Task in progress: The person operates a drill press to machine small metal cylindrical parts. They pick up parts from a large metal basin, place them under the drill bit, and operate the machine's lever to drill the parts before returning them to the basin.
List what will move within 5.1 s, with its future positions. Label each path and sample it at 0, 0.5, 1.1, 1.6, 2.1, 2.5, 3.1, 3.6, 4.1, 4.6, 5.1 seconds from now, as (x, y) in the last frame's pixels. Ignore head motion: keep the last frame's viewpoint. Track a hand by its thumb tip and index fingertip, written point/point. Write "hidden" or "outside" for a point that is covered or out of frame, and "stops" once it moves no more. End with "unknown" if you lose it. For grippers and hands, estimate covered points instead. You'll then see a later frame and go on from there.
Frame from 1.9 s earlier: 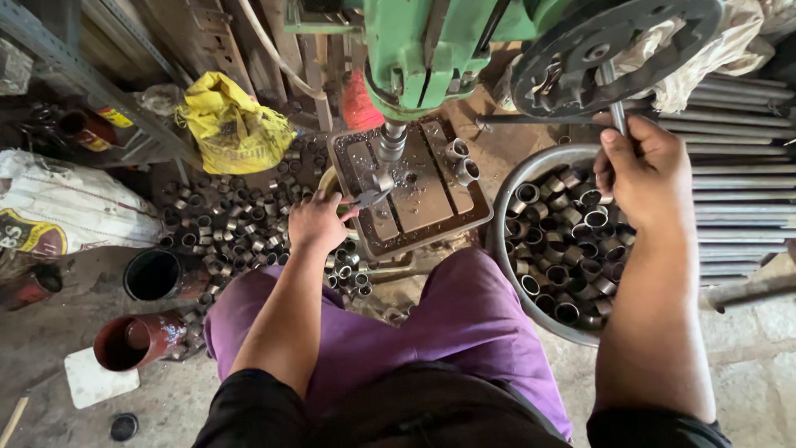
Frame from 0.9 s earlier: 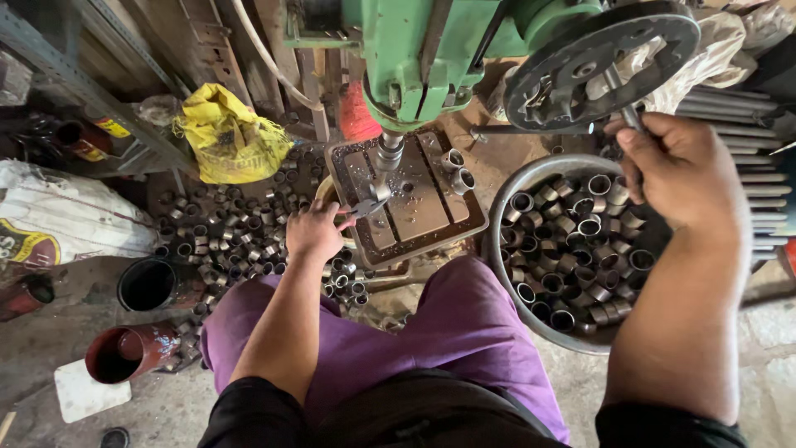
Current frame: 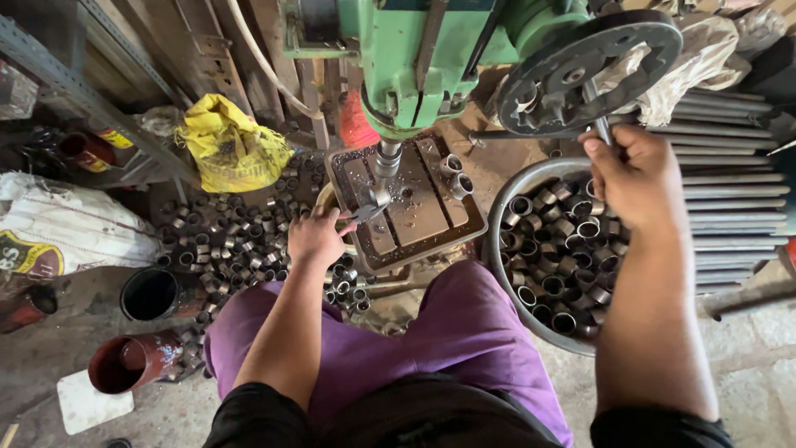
drill press feed wheel with lever handles: (586, 76) (586, 78) (580, 78) (586, 80) (586, 80) (581, 80) (595, 91) (585, 81) (584, 79) (597, 80) (605, 70)
right hand: (588, 146)/(582, 149) (588, 146)/(583, 152) (574, 143)/(571, 150) (573, 145)/(571, 143) (569, 146)/(567, 145) (562, 144)/(558, 145) outside (665, 69)/(626, 83) (592, 144)/(584, 134) (635, 152)/(650, 124) (726, 223)/outside

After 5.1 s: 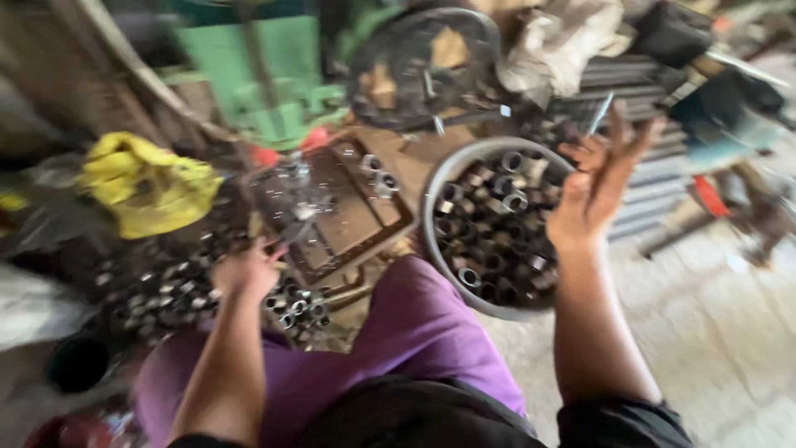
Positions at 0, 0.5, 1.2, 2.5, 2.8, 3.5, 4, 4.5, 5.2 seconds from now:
metal pliers: (287, 234) (224, 255) (292, 262) (341, 262) (344, 265) (338, 266) (293, 241) (289, 236) (292, 234)
drill press feed wheel with lever handles: (423, 72) (423, 72) (423, 72) (423, 72) (423, 72) (423, 72) (423, 72) (462, 75) (460, 72)
short steel sleeve: (303, 213) (244, 231) hidden hidden hidden hidden hidden hidden hidden
short steel sleeve: hidden hidden (465, 230) (379, 237) (372, 238) (360, 241) (311, 218) (306, 214) (306, 212)
left hand: (276, 254)/(262, 243) (210, 297)/(201, 278) (275, 286)/(287, 276) (307, 309)/(320, 287) (329, 308)/(334, 292) (316, 306)/(327, 291) (281, 257)/(272, 248) (282, 251)/(269, 247) (285, 247)/(267, 245)
right hand: (579, 183)/(652, 134) (556, 253)/(560, 245) (473, 223)/(473, 204) (393, 231)/(382, 228) (376, 239)/(382, 231) (366, 245)/(370, 226) (463, 188)/(465, 173) (494, 126)/(511, 119) (470, 137)/(470, 136)

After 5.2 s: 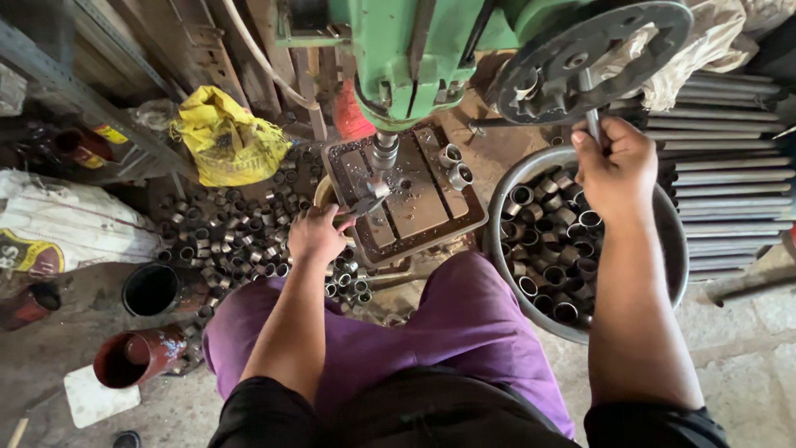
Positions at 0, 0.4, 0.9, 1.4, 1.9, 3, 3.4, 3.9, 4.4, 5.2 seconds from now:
metal pliers: (361, 208) (362, 205) (360, 203) (360, 201) (361, 200) (364, 205) (363, 206) (361, 206) (356, 207) (291, 224)
drill press feed wheel with lever handles: (588, 62) (580, 58) (566, 54) (564, 53) (567, 55) (581, 55) (582, 57) (590, 51) (594, 42) (594, 42)
left hand: (353, 220)/(335, 215) (354, 218)/(336, 208) (352, 216)/(334, 205) (351, 216)/(334, 207) (351, 215)/(337, 211) (354, 215)/(339, 208) (354, 217)/(338, 206) (350, 220)/(335, 212) (335, 230)/(331, 214) (292, 236)/(269, 227)
right hand: (577, 135)/(577, 134) (575, 130)/(574, 129) (565, 122)/(566, 119) (561, 117)/(561, 120) (555, 103)/(545, 115) (599, 123)/(599, 123) (593, 127)/(585, 115) (683, 154)/(723, 112) (683, 190)/(743, 162) (531, 212)/(539, 199)

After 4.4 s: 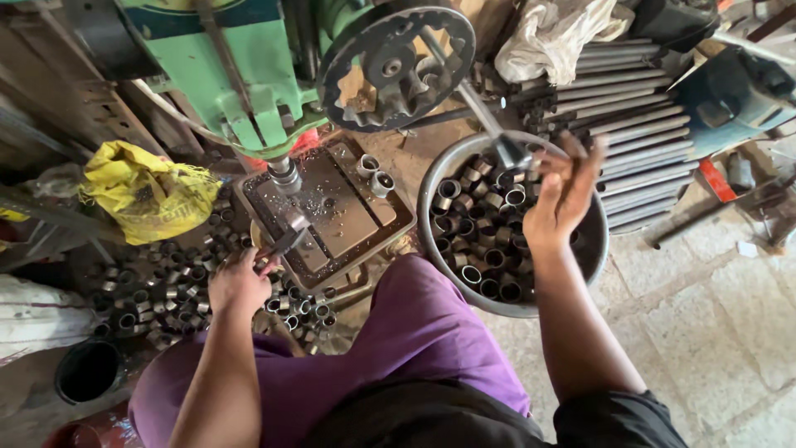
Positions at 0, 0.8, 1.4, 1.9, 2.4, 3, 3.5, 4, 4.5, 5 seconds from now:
metal pliers: (282, 244) (217, 275) (339, 282) (346, 279) (333, 275) (290, 242) (287, 243) (288, 244) (290, 241) (290, 237)
drill press feed wheel with lever handles: (396, 68) (396, 68) (396, 68) (396, 68) (396, 68) (413, 83) (445, 73) (447, 74) (447, 74) (432, 72)
short steel sleeve: hidden hidden (416, 235) (371, 247) (352, 248) (303, 219) stops
left hand: (264, 272)/(258, 256) (218, 288)/(194, 283) (307, 318)/(326, 292) (318, 324)/(325, 296) (308, 309)/(315, 291) (281, 259)/(272, 252) (281, 255)/(268, 253) (281, 256)/(269, 250) stops
right hand: (555, 180)/(599, 145) (461, 214)/(466, 199) (426, 243)/(426, 232) (382, 256)/(383, 248) (375, 249)/(374, 237) (504, 89)/(527, 62) (479, 133)/(472, 123) (469, 134)/(462, 135) (455, 142)/(456, 139) (452, 135)/(451, 132)

